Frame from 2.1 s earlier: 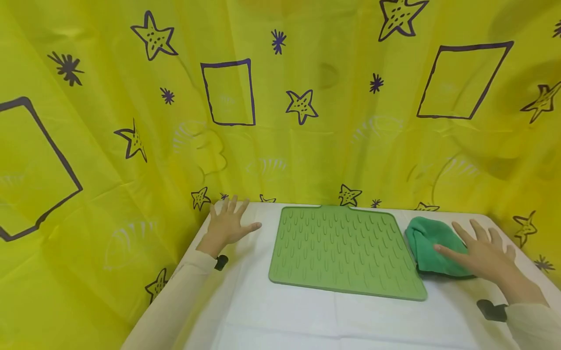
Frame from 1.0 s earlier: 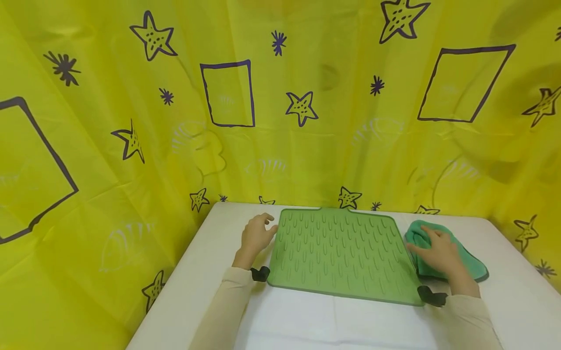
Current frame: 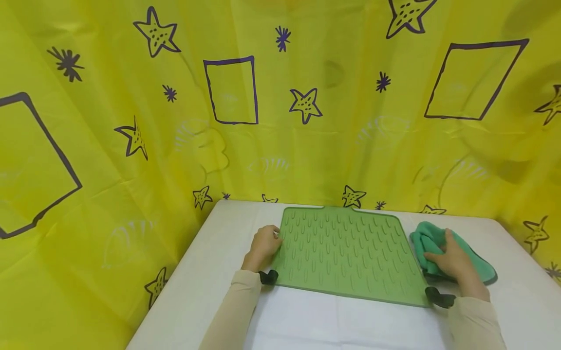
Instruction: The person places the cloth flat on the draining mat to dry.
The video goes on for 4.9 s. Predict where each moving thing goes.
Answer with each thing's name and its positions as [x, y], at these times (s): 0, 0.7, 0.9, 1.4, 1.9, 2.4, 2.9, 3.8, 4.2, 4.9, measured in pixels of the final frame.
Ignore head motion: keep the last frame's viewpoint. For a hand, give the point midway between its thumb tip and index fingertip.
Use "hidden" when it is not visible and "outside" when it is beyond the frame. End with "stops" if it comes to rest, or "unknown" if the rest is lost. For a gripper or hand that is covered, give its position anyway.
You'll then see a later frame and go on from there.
green cloth with dark trim: [449, 251] [445, 250] [439, 243] [425, 230] [404, 220] [380, 216] [367, 216] [347, 231] [342, 235] [343, 236]
right hand: [442, 240] [446, 246] [447, 238] [444, 225] [424, 215] [403, 213] [390, 213] [364, 231] [354, 238] [352, 242]

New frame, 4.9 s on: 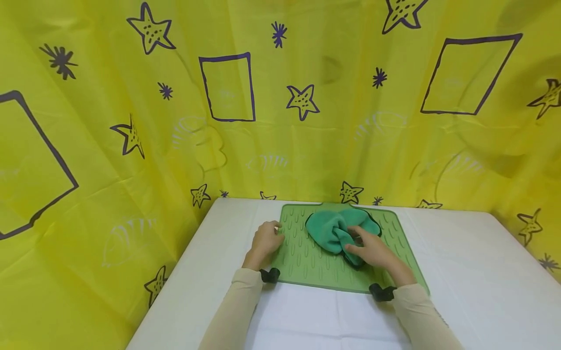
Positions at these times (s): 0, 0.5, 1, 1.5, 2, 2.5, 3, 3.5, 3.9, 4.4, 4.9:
left hand: [286, 231] [321, 244] [326, 243] [318, 229] [321, 240] [326, 251] [327, 251] [328, 239] [325, 241] [307, 228] [302, 232]
right hand: [350, 238] [367, 252] [368, 253] [381, 232] [387, 233] [388, 248] [387, 249] [393, 235] [394, 235] [399, 238] [402, 249]

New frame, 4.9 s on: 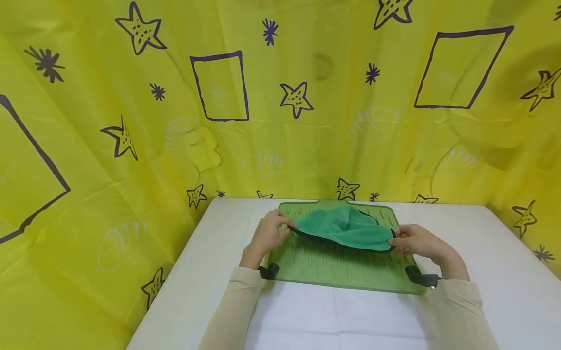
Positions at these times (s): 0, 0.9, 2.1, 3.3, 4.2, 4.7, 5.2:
green cloth with dark trim: [345, 227] [343, 239] [342, 244] stops
left hand: [298, 231] [301, 239] [301, 240] [307, 221] [316, 228] [313, 225] [307, 212]
right hand: [398, 245] [389, 247] [388, 241] [386, 232] [383, 231] [388, 228] [389, 227]

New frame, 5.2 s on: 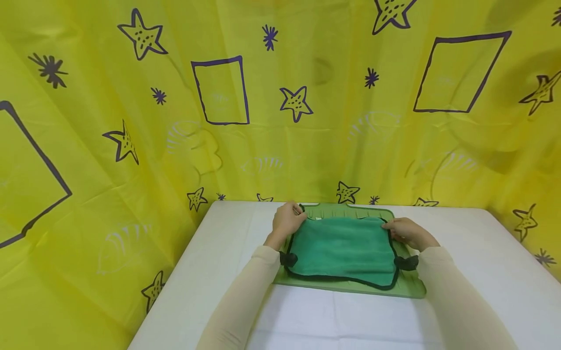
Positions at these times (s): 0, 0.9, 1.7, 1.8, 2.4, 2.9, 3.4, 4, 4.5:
left hand: [307, 215] [301, 213] [303, 215] [303, 215] [303, 217] [300, 229] [298, 247] [296, 255] [296, 255]
right hand: [389, 230] [387, 228] [383, 223] [382, 223] [385, 224] [390, 240] [391, 261] [395, 262] [399, 264]

